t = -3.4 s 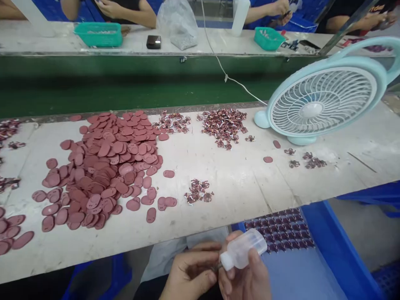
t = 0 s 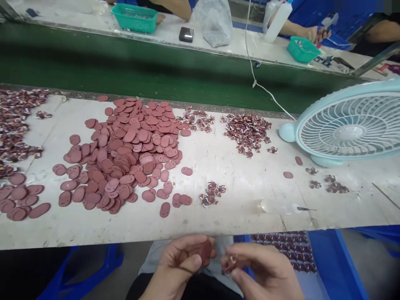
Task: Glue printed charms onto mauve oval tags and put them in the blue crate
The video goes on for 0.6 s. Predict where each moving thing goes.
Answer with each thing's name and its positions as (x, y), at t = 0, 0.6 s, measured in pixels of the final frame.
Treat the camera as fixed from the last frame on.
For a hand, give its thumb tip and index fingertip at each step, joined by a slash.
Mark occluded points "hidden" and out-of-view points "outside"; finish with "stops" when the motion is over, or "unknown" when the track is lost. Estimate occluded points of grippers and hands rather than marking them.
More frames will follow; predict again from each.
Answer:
dark red printed charm: (229, 264) (218, 253)
left hand: (205, 254)/(205, 239) (212, 262)/(207, 259)
right hand: (230, 261)/(226, 242) (216, 261)/(214, 256)

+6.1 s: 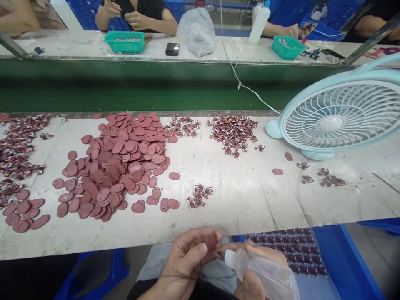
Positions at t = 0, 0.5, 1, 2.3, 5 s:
clear plastic glue bottle: (262, 270) (260, 208) (260, 203) stops
mauve oval tag: (211, 242) (200, 237) (169, 233) (199, 253) hidden
mauve oval tag: (173, 203) (173, 203) (173, 203) (173, 203) (211, 269)
dark red printed charm: hidden hidden (206, 192) (206, 252) hidden
left hand: (210, 242)/(210, 232) (198, 236)/(199, 228) (168, 235)/(169, 224) (199, 259)/(198, 259) (216, 275)/(215, 258)
right hand: (247, 269)/(254, 247) (269, 206)/(255, 202) (211, 201)/(203, 189) (203, 263)/(202, 252) (290, 231)/(253, 224)

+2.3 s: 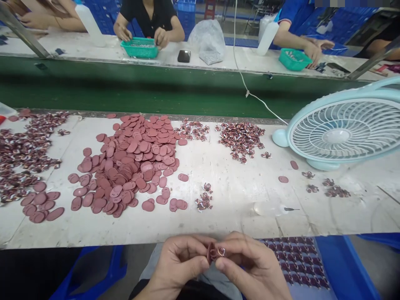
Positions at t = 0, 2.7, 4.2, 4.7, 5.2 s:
clear plastic glue bottle: (269, 208) (269, 208) (263, 269) (263, 268) (264, 233)
mauve oval tag: (181, 204) (219, 270) (215, 254) stops
left hand: (211, 259)/(209, 259) (226, 276)/(223, 260) (216, 252)/(217, 244) stops
right hand: (215, 263)/(215, 252) (297, 238)/(260, 229) (251, 263)/(247, 246) (252, 263)/(248, 247) unknown

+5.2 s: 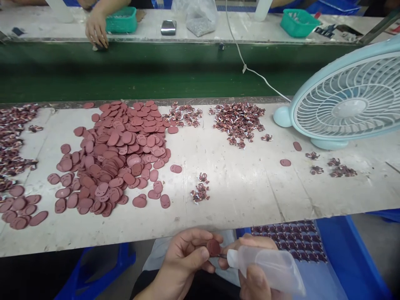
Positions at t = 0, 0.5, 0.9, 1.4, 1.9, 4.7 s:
clear plastic glue bottle: (266, 223) (267, 197) stops
mauve oval tag: (212, 247) (196, 243) (176, 240) (182, 241) (202, 247) (281, 267)
mauve oval tag: (165, 201) (165, 201) (165, 201) (165, 201) (165, 201) (188, 239)
dark red printed charm: hidden hidden (204, 200) (219, 211) (210, 251) (281, 266)
left hand: (211, 248)/(212, 238) (194, 246)/(194, 235) (173, 239)/(177, 231) (180, 242)/(182, 233) (201, 253)/(199, 241) (189, 236)/(195, 225)

